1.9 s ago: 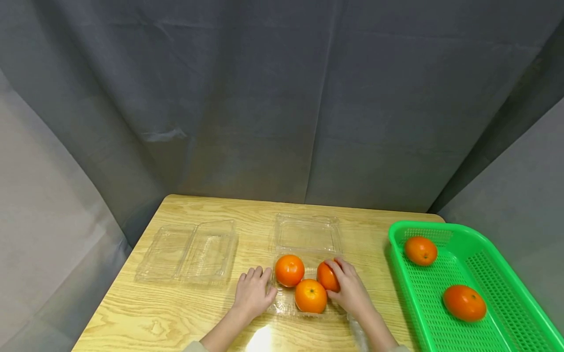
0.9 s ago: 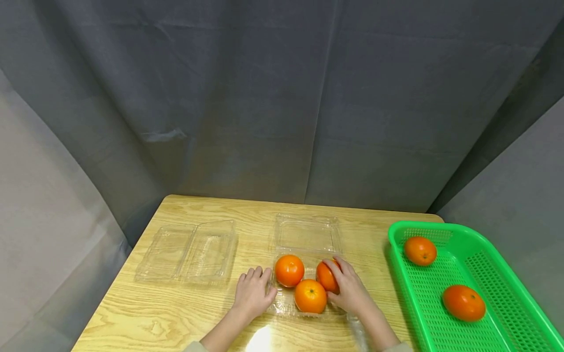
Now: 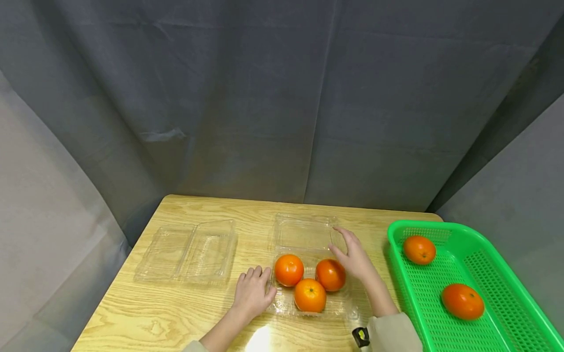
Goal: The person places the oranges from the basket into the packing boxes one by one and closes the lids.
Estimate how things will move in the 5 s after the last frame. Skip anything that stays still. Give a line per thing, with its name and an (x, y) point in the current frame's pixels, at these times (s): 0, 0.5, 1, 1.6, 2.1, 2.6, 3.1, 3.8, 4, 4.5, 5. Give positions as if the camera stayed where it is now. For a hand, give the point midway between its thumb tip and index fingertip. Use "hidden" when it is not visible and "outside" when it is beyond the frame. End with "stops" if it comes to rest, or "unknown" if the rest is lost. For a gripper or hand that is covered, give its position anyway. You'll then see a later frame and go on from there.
right hand: (339, 234) (341, 227) (342, 227) (346, 234) (347, 236) (348, 234) (349, 224) (353, 207) (353, 206) (353, 213) (357, 221)

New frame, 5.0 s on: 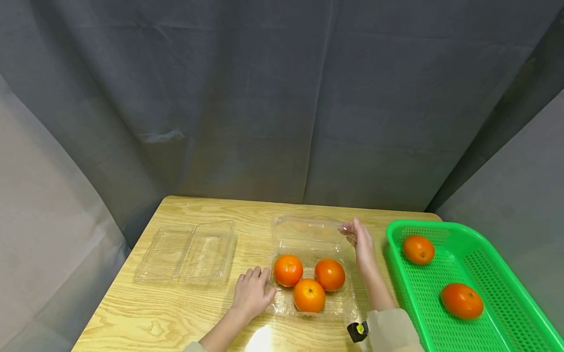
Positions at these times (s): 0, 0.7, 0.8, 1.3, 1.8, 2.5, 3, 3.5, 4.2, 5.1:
clear plastic clamshell box: (310, 270) (311, 273) (311, 273) (311, 276) (311, 277) (312, 279) stops
left hand: (280, 276) (279, 275) (279, 270) (275, 238) (286, 235) (291, 244) (291, 256) (291, 272) (291, 288) (285, 289)
right hand: (356, 221) (360, 232) (360, 233) (360, 237) (360, 240) (357, 250) (357, 260) (356, 273) (351, 290) (354, 295)

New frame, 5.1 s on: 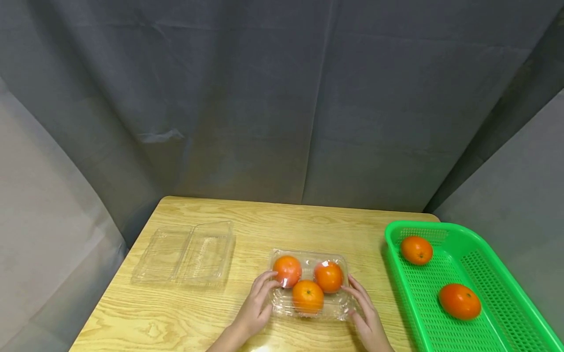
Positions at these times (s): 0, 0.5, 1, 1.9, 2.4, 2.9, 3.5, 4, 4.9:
left hand: (283, 290) (276, 286) (277, 304) (277, 306) (277, 306) (277, 296) (289, 287) (296, 290) (296, 285)
right hand: (353, 296) (360, 295) (352, 314) (353, 314) (353, 315) (358, 302) (346, 295) (338, 297) (337, 292)

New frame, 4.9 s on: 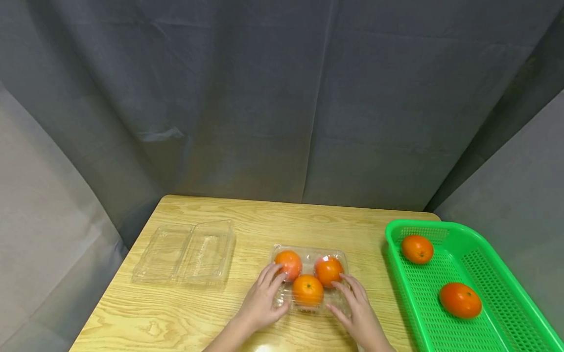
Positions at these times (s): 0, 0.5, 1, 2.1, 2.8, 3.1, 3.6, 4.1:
orange: (329, 271) (328, 261) (326, 248) (321, 225) (322, 216) (321, 214) stops
clear plastic clamshell box: (309, 279) (308, 268) (308, 254) (305, 230) (305, 222) (305, 220) stops
left hand: (297, 284) (296, 272) (298, 259) (297, 235) (298, 226) (298, 222) (298, 219) unknown
right hand: (337, 291) (336, 279) (334, 264) (331, 238) (330, 229) (330, 226) stops

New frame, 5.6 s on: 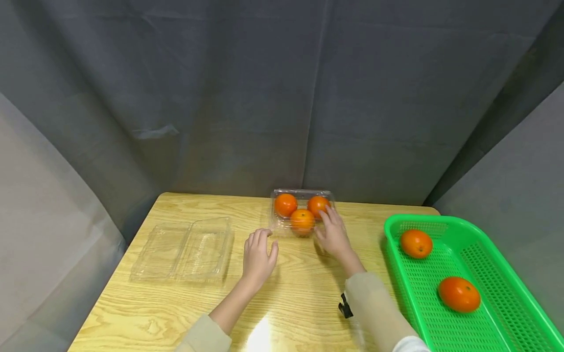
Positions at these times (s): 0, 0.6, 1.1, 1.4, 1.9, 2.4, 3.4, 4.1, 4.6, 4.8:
left hand: (282, 236) (235, 250) (199, 261) (186, 267) (177, 273) (176, 274) (180, 274) (181, 273) stops
right hand: (324, 218) (295, 221) (267, 229) (255, 233) (247, 234) (242, 235) (239, 243) (245, 247) (249, 243) (253, 240)

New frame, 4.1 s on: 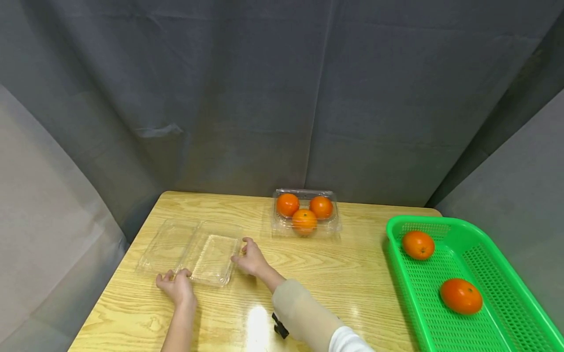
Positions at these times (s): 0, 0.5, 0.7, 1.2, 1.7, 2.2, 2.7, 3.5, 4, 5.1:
clear plastic clamshell box: (191, 251) (191, 250) (195, 251) (200, 251) (211, 252) (222, 254) (232, 254) (248, 253) (257, 254) (284, 249)
left hand: (184, 271) (185, 269) (186, 269) (190, 267) (198, 264) (207, 259) (217, 255) (230, 251) (240, 249) (267, 240)
right hand: (247, 246) (251, 242) (255, 239) (258, 240) (267, 247) (277, 255) (287, 265) (299, 277) (306, 283) (324, 286)

